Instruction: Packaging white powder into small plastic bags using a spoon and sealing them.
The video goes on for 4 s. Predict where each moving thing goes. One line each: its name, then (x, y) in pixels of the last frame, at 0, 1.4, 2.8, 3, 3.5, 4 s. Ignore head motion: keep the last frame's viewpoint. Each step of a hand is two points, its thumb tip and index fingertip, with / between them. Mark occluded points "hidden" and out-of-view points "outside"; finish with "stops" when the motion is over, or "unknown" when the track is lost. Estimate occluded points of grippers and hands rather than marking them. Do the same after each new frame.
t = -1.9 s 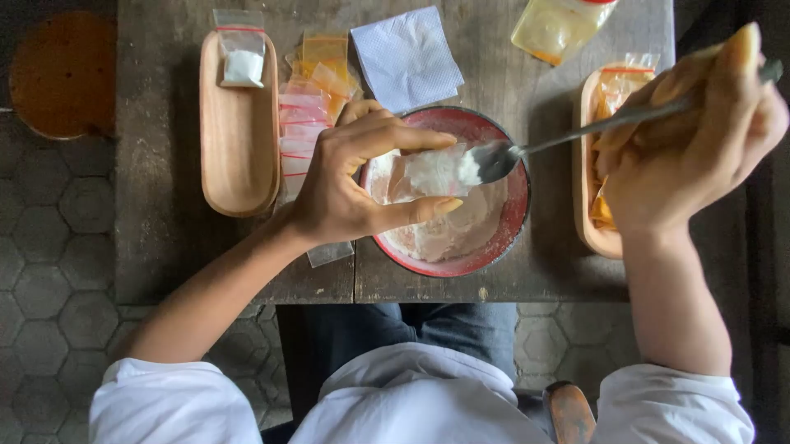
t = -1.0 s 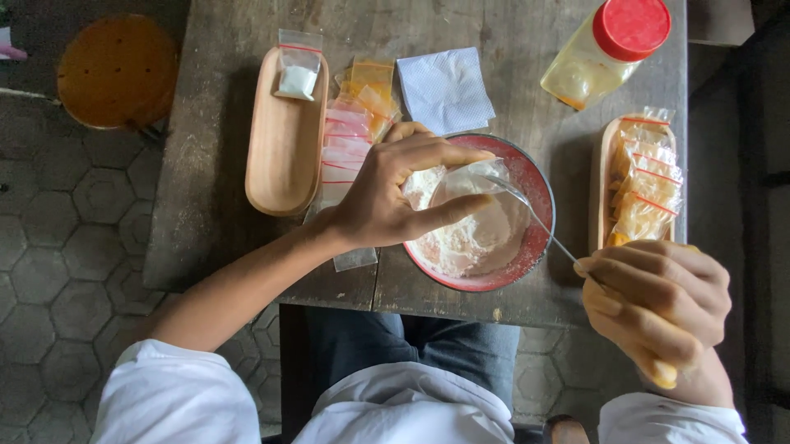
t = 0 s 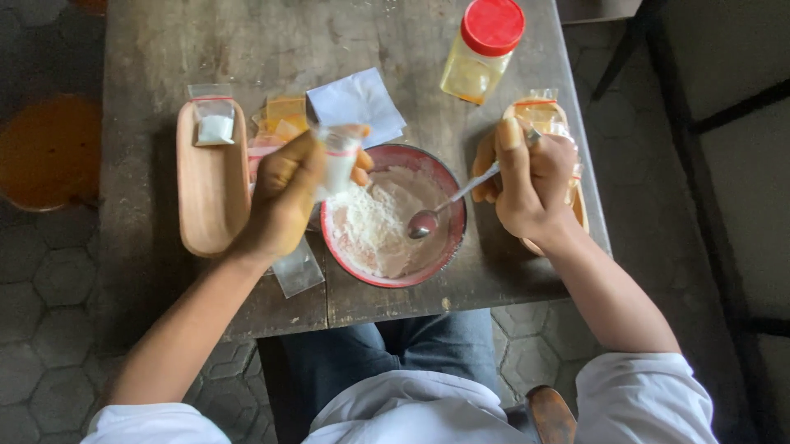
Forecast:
metal spoon: (472, 185) (469, 165) (425, 184) (426, 194) (485, 140) (468, 160)
small clear zip bag with white powder: (337, 158) (337, 164) (356, 171) (352, 174) (346, 168) (367, 182)
left hand: (320, 148)/(360, 150) (315, 159)/(370, 148) (373, 204)/(368, 134) (374, 204)/(365, 132) (366, 201)/(358, 142) (393, 206)/(377, 152)
right hand: (512, 126)/(475, 181) (525, 119)/(481, 154) (455, 138)/(437, 185) (451, 142)/(429, 179) (546, 78)/(521, 134) (506, 102)/(484, 146)

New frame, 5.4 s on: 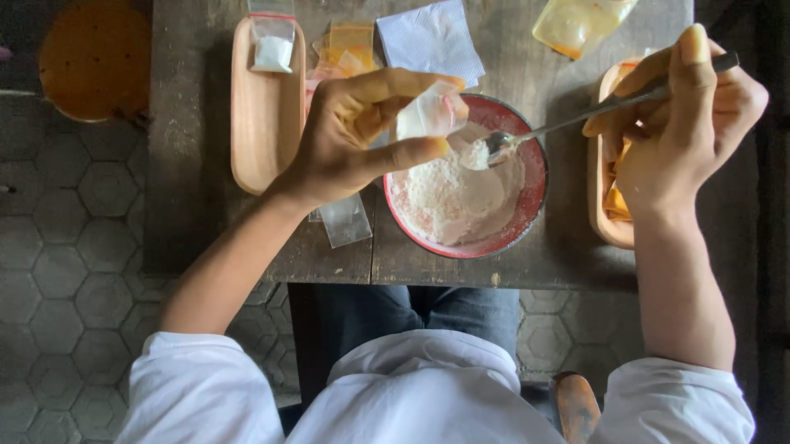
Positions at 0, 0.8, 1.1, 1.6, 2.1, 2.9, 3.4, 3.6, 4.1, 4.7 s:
metal spoon: (586, 115) (618, 101) (594, 126) (542, 191) (591, 151) (576, 126) (529, 145) (556, 154) (564, 80) (564, 80)
small clear zip bag with white powder: (427, 115) (444, 145) (445, 143) (442, 151) (443, 136) (431, 105) (448, 148) (452, 164) (433, 172) (412, 203)
left hand: (437, 153)/(453, 88) (472, 177)/(473, 112) (472, 174)/(472, 114) (467, 175)/(475, 114) (461, 160)/(468, 102) (409, 101)/(464, 98) (451, 151)/(463, 148) (454, 155)/(455, 156) (430, 140)/(431, 127) (422, 206)/(426, 197)
right hand: (691, 36)/(633, 106) (761, 36)/(672, 98) (701, 90)/(653, 119) (644, 287)/(593, 242) (761, 214)/(665, 199) (674, 69)/(594, 118) (595, 133)/(592, 117) (627, 170)/(641, 135) (380, 310)/(369, 274) (416, 246)/(403, 227)

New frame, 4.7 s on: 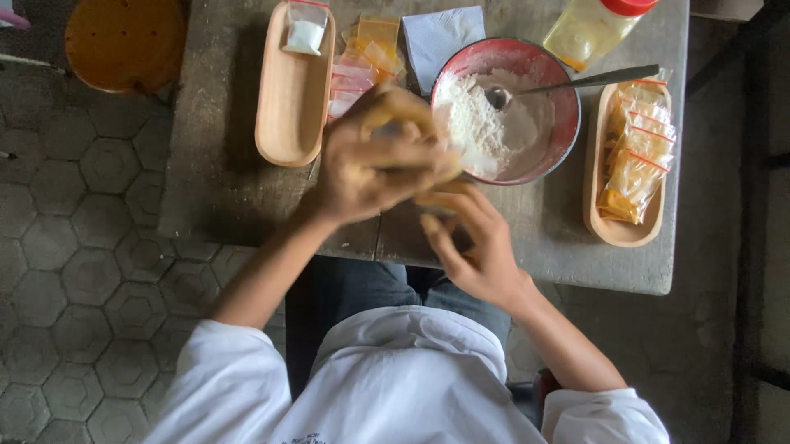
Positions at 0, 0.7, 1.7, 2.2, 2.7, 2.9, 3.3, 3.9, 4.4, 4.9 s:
small clear zip bag with white powder: (434, 166) (453, 221) (442, 266) (457, 220) (463, 223) (466, 216) (478, 208) (454, 220) (461, 207) (452, 228)
left hand: (443, 170)/(448, 161) (454, 226)/(461, 205) (438, 210)/(446, 181) (464, 243)/(476, 206) (465, 249)/(466, 224) (464, 247)/(467, 221) (453, 225)/(466, 191) (460, 241)/(464, 184) (472, 260)/(468, 178) (473, 252)/(456, 190)
right hand: (428, 219)/(417, 201) (475, 228)/(470, 222) (469, 251)/(459, 247) (476, 221)/(474, 218) (486, 216)/(485, 208) (492, 211)/(488, 209) (509, 197)/(499, 213) (477, 232)/(474, 231) (464, 221)/(460, 218) (469, 225)/(467, 226)

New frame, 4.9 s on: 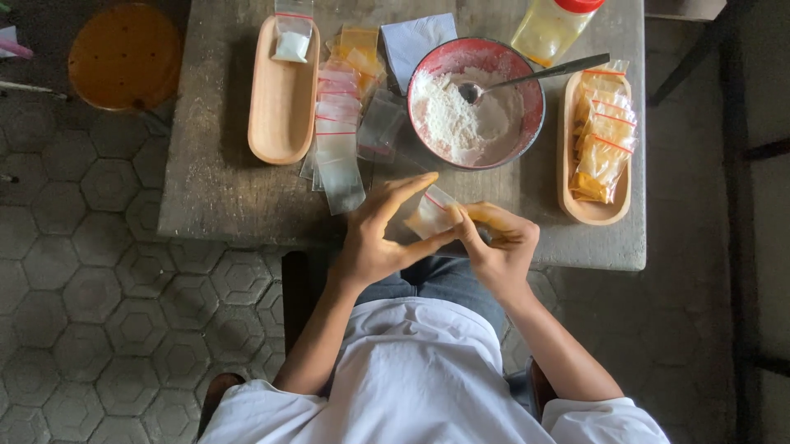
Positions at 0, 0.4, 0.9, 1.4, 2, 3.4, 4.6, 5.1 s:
small clear zip bag with white powder: (431, 213) (429, 210) (436, 214) (436, 214) (439, 223) (436, 237) (444, 217) (443, 208)
left hand: (452, 235)/(432, 177) (453, 226)/(435, 180) (450, 225)/(442, 187) (459, 230)/(444, 183) (455, 236)/(454, 194) (430, 238)/(433, 195) (439, 219)/(429, 234) (445, 236)/(439, 188)
right hand: (447, 210)/(446, 211) (450, 207)/(451, 209) (447, 211)/(446, 207) (442, 212)/(438, 215) (453, 222)/(450, 226) (449, 231)/(442, 242) (437, 219)/(441, 216) (451, 221)/(453, 218)

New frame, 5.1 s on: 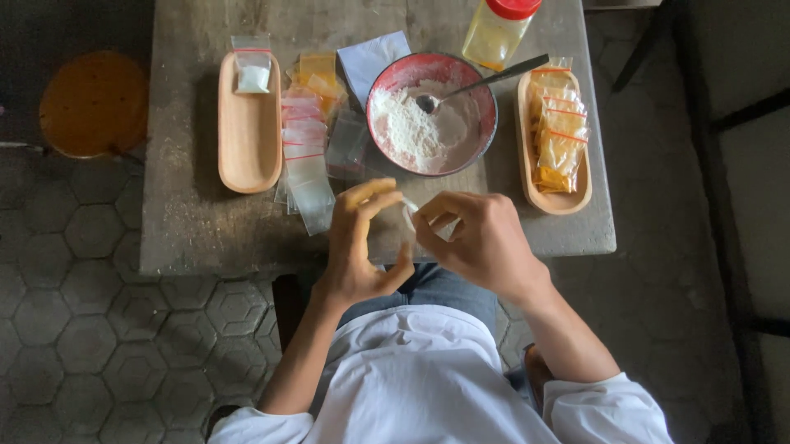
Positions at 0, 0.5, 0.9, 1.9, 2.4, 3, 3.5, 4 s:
metal spoon: (481, 81) (481, 81) (481, 81) (481, 81) (475, 97) (474, 103) (487, 94) (501, 87)
small clear zip bag with white powder: (410, 215) (398, 213) (388, 163) (390, 67) (375, 77) (380, 100) (379, 94) (388, 101)
red bowl of white powder: (432, 115) (432, 115) (432, 115) (430, 112) (429, 142) stops
left hand: (415, 241)/(402, 196) (423, 235)/(410, 186) (403, 188)/(399, 145) (389, 79)/(403, 58) (377, 88)/(392, 73) (388, 113)/(408, 65) (385, 113)/(402, 54) (396, 123)/(401, 65)
right hand: (418, 226)/(421, 223) (422, 209)/(429, 206) (461, 149)/(457, 149) (477, 96)/(487, 117) (499, 68)/(495, 105) (516, 62)/(486, 94) (515, 49)/(493, 87) (540, 35)/(519, 72)

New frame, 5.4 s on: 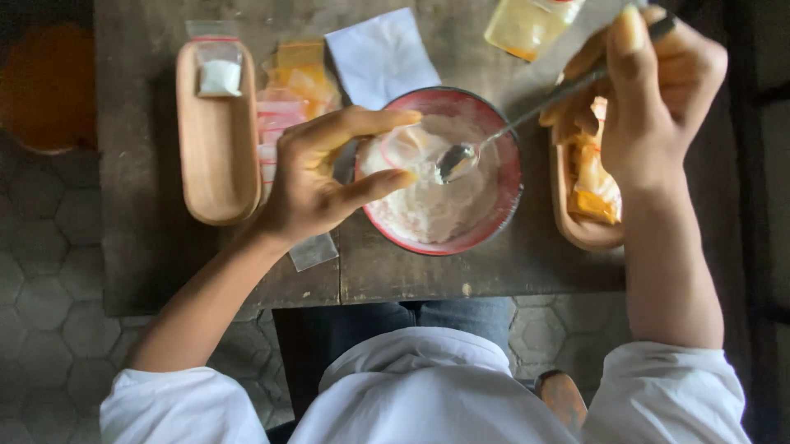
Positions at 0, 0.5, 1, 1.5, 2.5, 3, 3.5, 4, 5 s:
metal spoon: (546, 102) (551, 97) (531, 105) (537, 105) (570, 90) (546, 184) (486, 218) (592, 123) (547, 147)
small clear zip bag with white powder: (395, 150) (394, 147) (398, 147) (394, 147) (409, 158) (405, 162) (406, 169) (404, 158) (353, 126)
left hand: (411, 178)/(406, 121) (417, 178)/(408, 109) (422, 181)/(409, 118) (421, 178)/(409, 114) (434, 181)/(417, 131) (430, 185)/(415, 131) (422, 196)/(423, 143) (421, 179)/(425, 127) (305, 97)/(398, 94)
right hand: (625, 18)/(574, 81) (642, 22)/(618, 77) (585, 32)/(556, 90) (613, 13)/(572, 72) (692, 8)/(625, 73) (607, 152)/(614, 216) (564, 278)/(555, 268) outside/(732, 79) (623, 104)/(543, 101)

